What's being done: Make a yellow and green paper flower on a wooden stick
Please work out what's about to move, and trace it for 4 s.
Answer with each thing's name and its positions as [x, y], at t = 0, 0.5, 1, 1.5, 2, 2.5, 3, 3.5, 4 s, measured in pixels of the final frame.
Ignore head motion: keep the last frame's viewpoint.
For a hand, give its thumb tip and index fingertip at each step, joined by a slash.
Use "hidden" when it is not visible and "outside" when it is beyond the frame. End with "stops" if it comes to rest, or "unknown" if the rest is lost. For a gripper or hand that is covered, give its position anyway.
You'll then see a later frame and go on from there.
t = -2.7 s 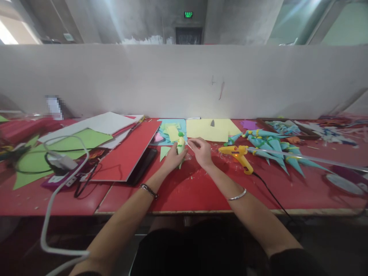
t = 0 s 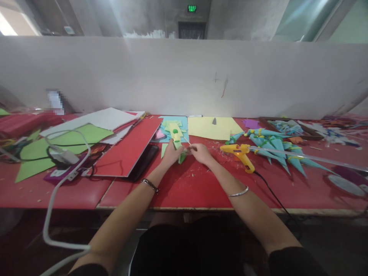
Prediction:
left hand: [183, 146]/[178, 143] [186, 149]/[182, 143] [187, 150]/[184, 144] [187, 150]/[185, 145] [188, 150]/[185, 143] [187, 148]/[186, 145] [189, 147]/[186, 143] [190, 148]/[187, 141] [190, 149]/[188, 140]
right hand: [192, 150]/[186, 151] [190, 154]/[185, 157] [189, 157]/[188, 160] [196, 140]/[191, 140] [190, 143]/[189, 143] [192, 139]/[191, 139] [191, 140]/[188, 138] [188, 142]/[184, 140] [186, 144]/[183, 142]

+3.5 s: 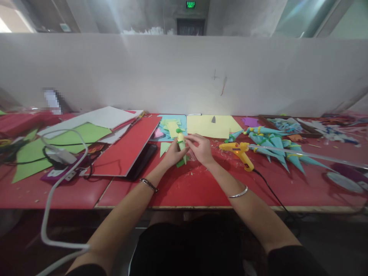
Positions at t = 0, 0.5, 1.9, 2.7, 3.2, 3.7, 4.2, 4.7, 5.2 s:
right hand: [187, 140]/[183, 139] [185, 143]/[181, 141] [189, 152]/[187, 150] [190, 156]/[185, 157] [190, 156]/[187, 159] [192, 141]/[189, 142] [190, 141]/[189, 140] [189, 139]/[189, 138] [192, 136]/[192, 135]

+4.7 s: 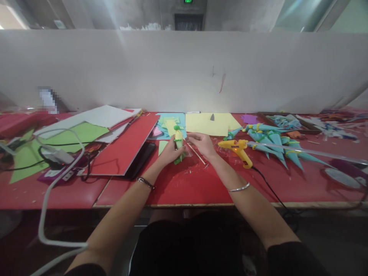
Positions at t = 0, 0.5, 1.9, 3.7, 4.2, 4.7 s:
yellow and green paper flower: [179, 139] [179, 139] [179, 140] [155, 129] [164, 130] [177, 137]
left hand: [185, 148]/[182, 140] [186, 147]/[184, 140] [188, 148]/[186, 141] [164, 134]/[162, 129] [171, 138]/[170, 134] [182, 140]/[183, 141]
right hand: [188, 138]/[187, 136] [191, 134]/[190, 133] [185, 140]/[180, 140] [169, 143]/[167, 142] [172, 136]/[169, 137] [191, 137]/[190, 138]

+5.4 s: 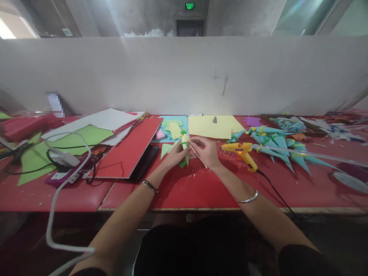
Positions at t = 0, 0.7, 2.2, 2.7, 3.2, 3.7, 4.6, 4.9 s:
right hand: [192, 143]/[189, 141] [190, 144]/[188, 143] [192, 144]/[189, 144] [191, 145]/[189, 145] [199, 142]/[194, 143] [195, 152]/[188, 152] [192, 159]/[189, 160] [190, 158]/[188, 161]

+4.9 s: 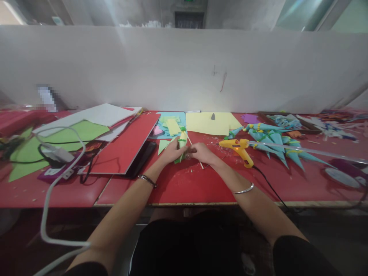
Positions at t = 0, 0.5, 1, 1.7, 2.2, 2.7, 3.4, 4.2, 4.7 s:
right hand: [187, 155]/[185, 157] [193, 142]/[190, 143] [191, 140]/[187, 141] [191, 139]/[191, 140] [193, 136]/[193, 137] [195, 136]/[191, 136] [193, 137]/[190, 137] [188, 141]/[185, 141] [188, 141]/[186, 141]

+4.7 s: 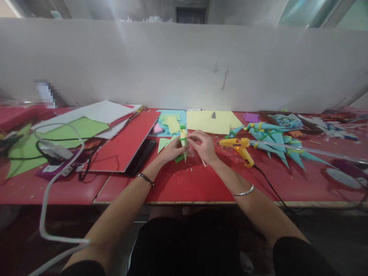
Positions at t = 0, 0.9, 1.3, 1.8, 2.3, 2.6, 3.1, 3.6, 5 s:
right hand: [188, 139]/[186, 139] [192, 148]/[190, 148] [187, 152]/[185, 151] [183, 154]/[184, 150] [183, 157]/[185, 150] [185, 158]/[184, 151] [187, 154]/[186, 150] [186, 157]/[185, 157] [193, 138]/[188, 138]

